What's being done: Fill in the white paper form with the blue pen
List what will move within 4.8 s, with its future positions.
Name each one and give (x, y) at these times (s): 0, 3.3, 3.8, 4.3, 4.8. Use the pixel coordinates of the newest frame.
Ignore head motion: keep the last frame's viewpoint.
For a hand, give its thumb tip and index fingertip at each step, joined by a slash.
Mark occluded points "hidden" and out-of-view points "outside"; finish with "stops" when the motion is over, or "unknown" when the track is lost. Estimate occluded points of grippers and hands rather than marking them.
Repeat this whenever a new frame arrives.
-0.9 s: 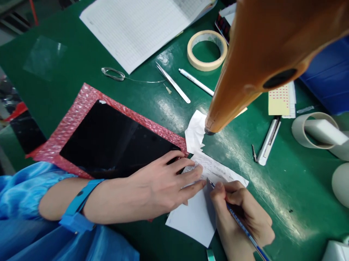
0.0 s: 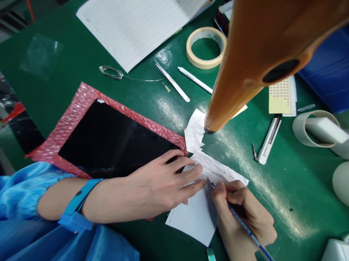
blue ballpoint pen: (242, 223) hidden hidden (250, 248) (248, 227)

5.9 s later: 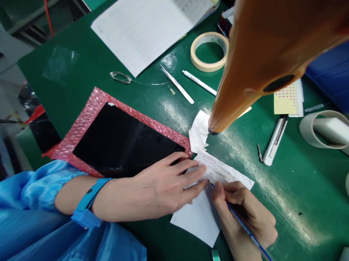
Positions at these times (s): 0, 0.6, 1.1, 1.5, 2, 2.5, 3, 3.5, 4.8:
left hand: (195, 195)/(206, 180) (195, 196)/(206, 181) (194, 195)/(206, 180) (193, 193)/(206, 181) (194, 193)/(206, 180) (193, 194)/(206, 180) (193, 195)/(205, 181) (193, 194)/(206, 181) (188, 194)/(210, 182)
right hand: (214, 182)/(223, 211) (218, 180)/(229, 213) (215, 181)/(228, 213) (218, 181)/(227, 212) (217, 181)/(226, 212) (215, 181)/(227, 213) (218, 181)/(228, 214) (219, 181)/(231, 214) (222, 183)/(234, 217)

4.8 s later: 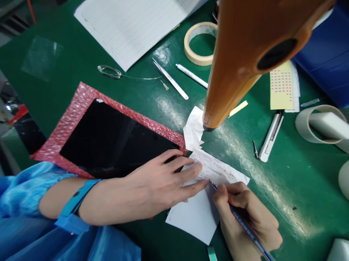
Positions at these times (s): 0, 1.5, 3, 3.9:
blue ballpoint pen: (244, 225) (244, 225) (235, 227) (237, 227)
right hand: (218, 181)/(229, 215) (220, 183)/(233, 221) (210, 183)/(220, 214) (212, 182)/(224, 216)

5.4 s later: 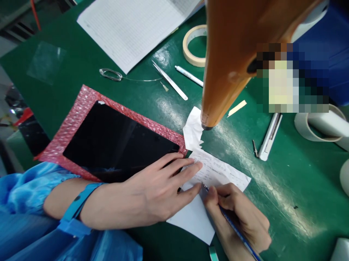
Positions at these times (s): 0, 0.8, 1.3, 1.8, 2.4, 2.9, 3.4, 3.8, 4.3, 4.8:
blue ballpoint pen: (234, 228) (236, 227) (240, 227) (250, 229) (287, 245) outside (301, 260) outside outside outside
white paper sheet with a few handwritten lines: (196, 204) (197, 204) (198, 203) (199, 203) (199, 206) (201, 206) (201, 205) (200, 206) (200, 206) (210, 215)
left hand: (182, 190)/(200, 183) (183, 191)/(199, 183) (185, 193)/(201, 183) (180, 188)/(202, 182) (179, 186)/(204, 185) (194, 199)/(207, 189) (190, 198)/(209, 188) (190, 198)/(209, 189) (189, 198)/(208, 190) (191, 227)/(199, 228)
right hand: (209, 186)/(218, 215) (213, 184)/(220, 215) (217, 185)/(228, 220) (221, 186)/(236, 220) (245, 183)/(254, 218) (269, 189)/(266, 218) (252, 187)/(254, 215) (260, 190)/(258, 215) (274, 192)/(265, 221) (287, 197)/(272, 225)

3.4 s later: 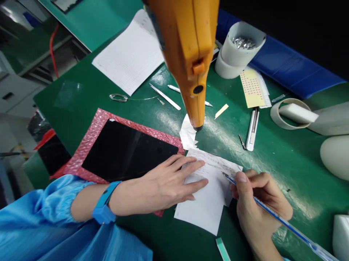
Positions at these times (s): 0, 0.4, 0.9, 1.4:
blue ballpoint pen: (277, 217) (279, 217) (282, 217) (289, 221)
left hand: (192, 192)/(206, 180) (192, 192)/(207, 180) (191, 192)/(206, 181) (191, 206)/(198, 208)
right hand: (237, 169)/(243, 193) (240, 169)/(246, 192) (247, 166)/(251, 195) (256, 168)/(257, 197)

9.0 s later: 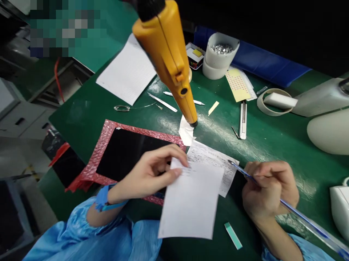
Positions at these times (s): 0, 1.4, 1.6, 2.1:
blue ballpoint pen: (282, 202) (255, 202) (260, 199) (240, 211)
white paper sheet with a few handwritten lines: (191, 199) (197, 187) (185, 187) (202, 196)
left hand: (183, 168)/(186, 168) (189, 169)/(197, 159) (175, 165)/(181, 154) (194, 174)/(202, 167)
right hand: (252, 173)/(256, 179) (226, 168)/(237, 181) (237, 164)/(247, 172) (210, 174)/(219, 188)

